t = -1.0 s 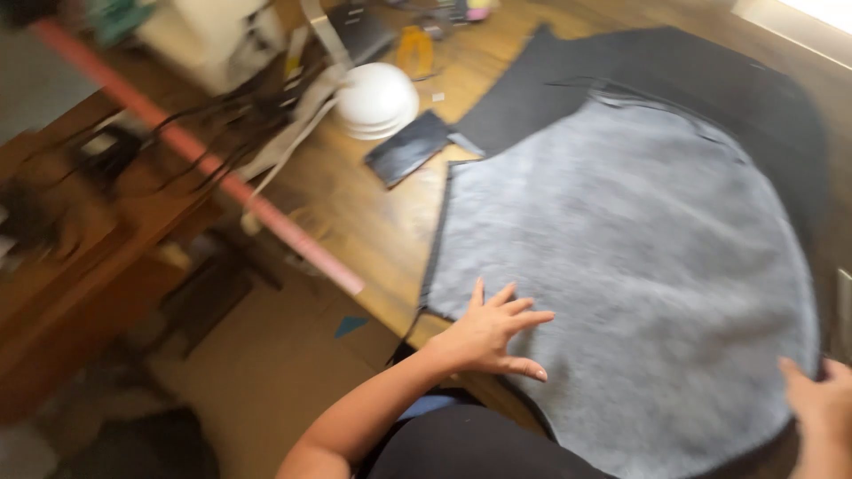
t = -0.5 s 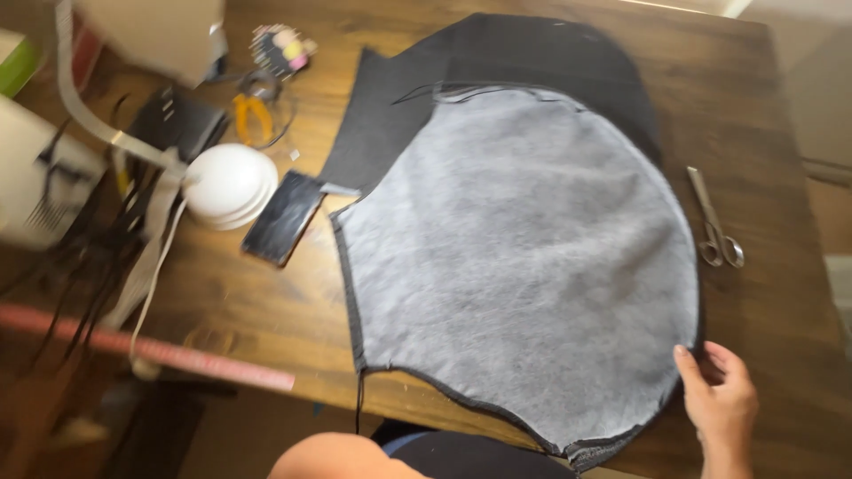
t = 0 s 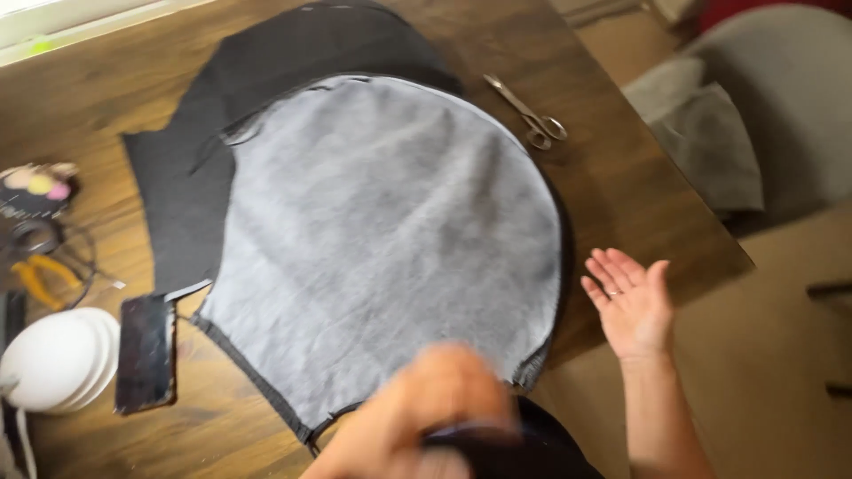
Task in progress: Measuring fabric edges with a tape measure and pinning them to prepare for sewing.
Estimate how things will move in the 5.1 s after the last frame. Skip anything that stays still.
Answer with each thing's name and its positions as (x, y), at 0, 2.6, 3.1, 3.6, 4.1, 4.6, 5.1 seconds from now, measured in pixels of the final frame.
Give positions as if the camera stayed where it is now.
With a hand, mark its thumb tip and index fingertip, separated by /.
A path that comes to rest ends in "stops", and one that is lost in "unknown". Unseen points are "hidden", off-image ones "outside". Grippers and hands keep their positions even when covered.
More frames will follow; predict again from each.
hemmed dark denim piece with light grey reverse: (386, 246) (386, 246) (381, 236) (370, 221) (371, 222) (376, 228) (374, 230)
yellow and white tape measure: hidden hidden hidden hidden (479, 228) (481, 246) (510, 233)
left hand: (476, 452)/(501, 402) (577, 419)/(552, 404) (476, 332)/(463, 328) (426, 296)/(422, 292) (440, 319)/(428, 299) (442, 331)/(421, 301) (442, 335)/(430, 307)

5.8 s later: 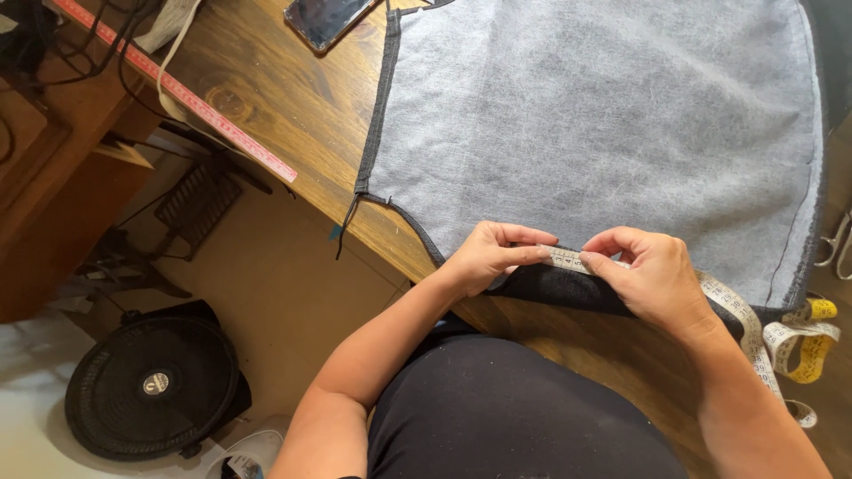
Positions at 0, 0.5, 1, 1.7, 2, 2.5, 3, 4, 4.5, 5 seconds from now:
hemmed dark denim piece with light grey reverse: (592, 133) (598, 136) (604, 146) (613, 147) (622, 146) (620, 149) (606, 139) (621, 134) (651, 131) (674, 132)
yellow and white tape measure: (719, 295) (643, 293) (652, 318) (653, 302) (656, 295) (654, 297) (649, 287) (644, 287) (682, 295) (635, 260)
left hand: (545, 254)/(555, 242) (522, 257)/(528, 232) (514, 270)/(523, 240) (514, 267)/(520, 246) (510, 267)/(517, 247) (502, 261)/(507, 238) (499, 251)/(502, 235) (635, 304)/(609, 274) (629, 296)/(597, 273) (522, 268)/(525, 257)
right hand: (586, 257)/(586, 260) (658, 299)/(657, 285) (659, 338)/(638, 289) (664, 311)/(682, 324) (663, 300)/(699, 313) (672, 312)/(704, 313) (661, 299)/(700, 301) (658, 295)/(688, 292) (690, 323)/(726, 317) (661, 282)/(687, 270)

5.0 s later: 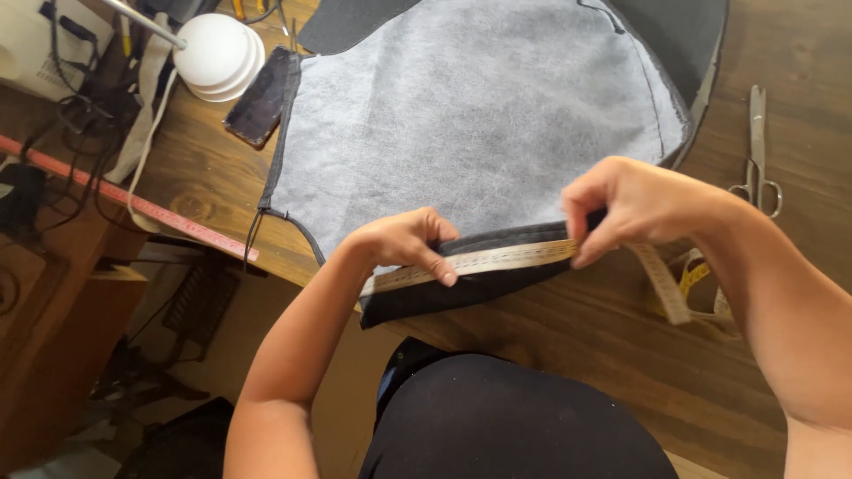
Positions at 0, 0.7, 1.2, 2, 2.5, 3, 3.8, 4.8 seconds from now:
hemmed dark denim piece with light grey reverse: (479, 146) (442, 149) (429, 144) (380, 142) (387, 135) (370, 137) (364, 142) (365, 144)
yellow and white tape measure: (546, 251) (477, 248) (447, 242) (370, 233) (363, 245) (369, 223) (387, 205) (450, 164)
left hand: (452, 284)/(457, 274) (435, 265)/(430, 259) (365, 264)/(347, 257) (319, 248)/(331, 236) (328, 247)/(332, 229) (306, 259)/(280, 256) (290, 262)/(261, 257) (367, 204)/(348, 198)
right hand: (576, 265)/(591, 248) (498, 262)/(508, 248) (490, 244)/(483, 243) (392, 217)/(401, 205) (389, 266)/(394, 256) (399, 222)/(388, 173) (415, 200)/(414, 156) (398, 193)/(399, 182)

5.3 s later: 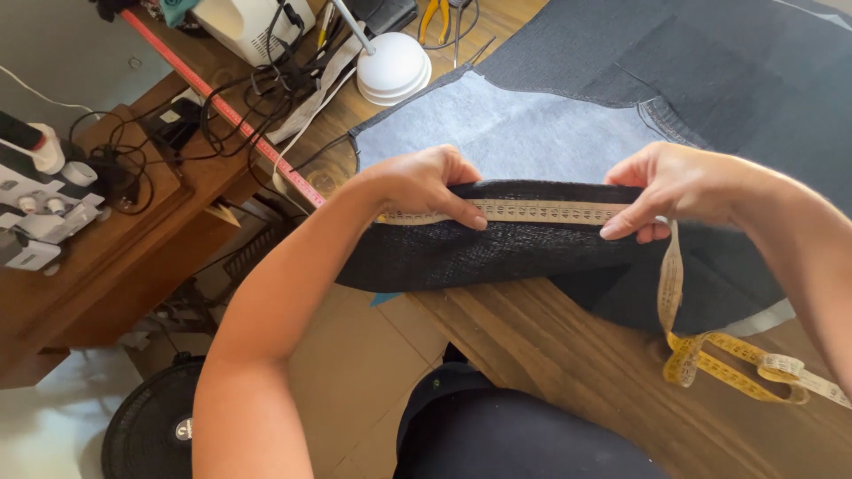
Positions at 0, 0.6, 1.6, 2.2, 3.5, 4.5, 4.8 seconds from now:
hemmed dark denim piece with light grey reverse: (519, 180) (515, 178) (490, 227) (586, 252) (488, 276) stops
yellow and white tape measure: (572, 213) (588, 216) (629, 222) (707, 246) (553, 254) (529, 255) (552, 245)
left hand: (485, 226)/(471, 222) (445, 217)/(449, 213) (554, 223)/(534, 210) (610, 240)/(593, 230) (520, 266)/(523, 263) (503, 271)/(508, 272) (503, 272)/(505, 272)
right hand: (607, 235)/(598, 204) (630, 221)/(623, 198) (582, 218)/(568, 203) (781, 275)/(784, 276) (569, 253)/(573, 245) (575, 256)/(550, 234) (593, 249)/(568, 231)

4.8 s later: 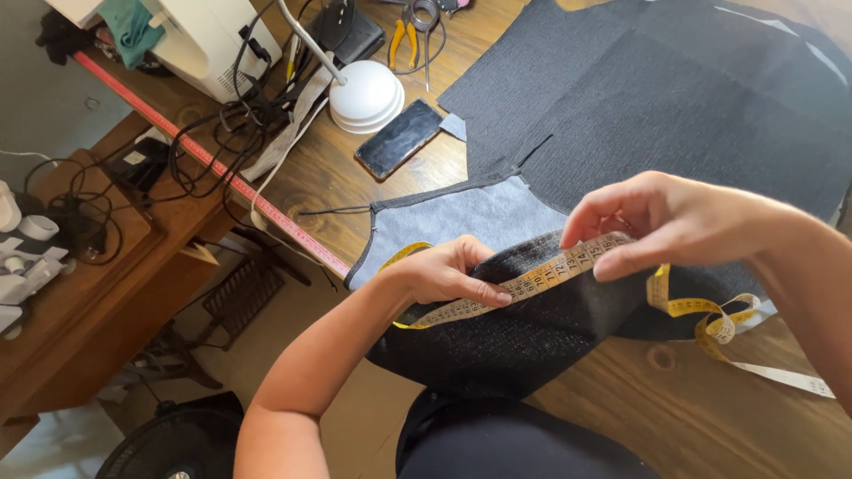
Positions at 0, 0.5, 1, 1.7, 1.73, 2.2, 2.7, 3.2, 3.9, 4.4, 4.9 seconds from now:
hemmed dark denim piece with light grey reverse: (486, 313) (505, 311) (510, 319) (515, 320) (516, 320) (513, 314) (521, 317) (521, 317) (526, 314) (522, 311) (514, 314)
yellow and white tape measure: (552, 273) (554, 276) (568, 289) (598, 272) (599, 272) (572, 283) (580, 285) (582, 280) (575, 276) (558, 269) (552, 243)
left hand: (506, 303)/(508, 302) (505, 308)/(515, 305) (503, 318)/(501, 315) (550, 286)/(535, 280) (551, 286)/(538, 282) (529, 302)/(533, 298) (521, 316)/(536, 308) (511, 314)/(508, 308) (501, 308)/(500, 302) (483, 299)/(508, 282) (537, 258)/(525, 250)
right hand: (595, 275)/(567, 257) (587, 271)/(519, 229) (598, 301)/(577, 291) (570, 276)/(555, 242) (571, 277)/(557, 237) (612, 294)/(596, 269) (645, 282)/(633, 281) (645, 285)/(678, 250) (638, 258)/(697, 255) (618, 262)/(673, 248) (571, 251)/(606, 243)

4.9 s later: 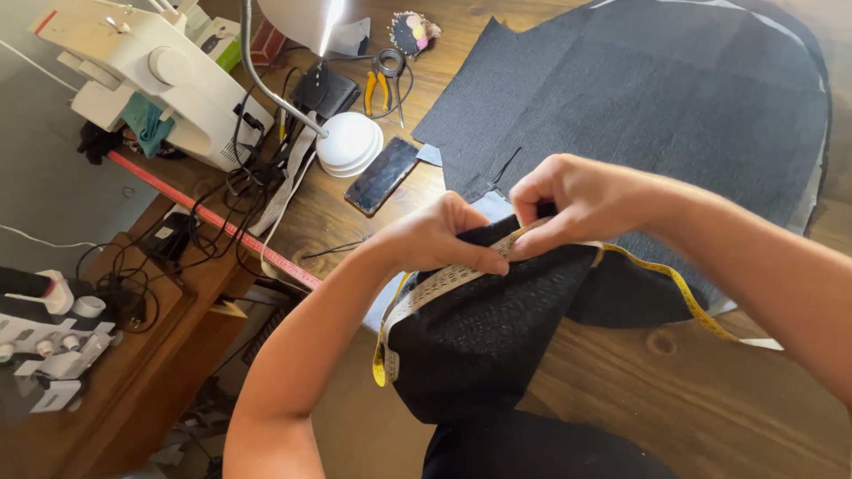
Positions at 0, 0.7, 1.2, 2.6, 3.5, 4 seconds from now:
hemmed dark denim piece with light grey reverse: (479, 319) (477, 307) (472, 303) (467, 297) (461, 301) (458, 310)
yellow and white tape measure: (503, 249) (507, 228) (499, 223) (503, 220) (521, 221) (593, 253)
left hand: (496, 265)/(486, 259) (454, 275)/(447, 266) (433, 274)/(434, 263) (431, 273)/(431, 262) (440, 272)/(423, 266) (468, 255)/(461, 266)
right hand: (516, 253)/(546, 241) (560, 206)/(595, 202) (570, 197)/(550, 177) (590, 194)/(554, 170) (606, 205)/(585, 173) (795, 261)/(792, 226)

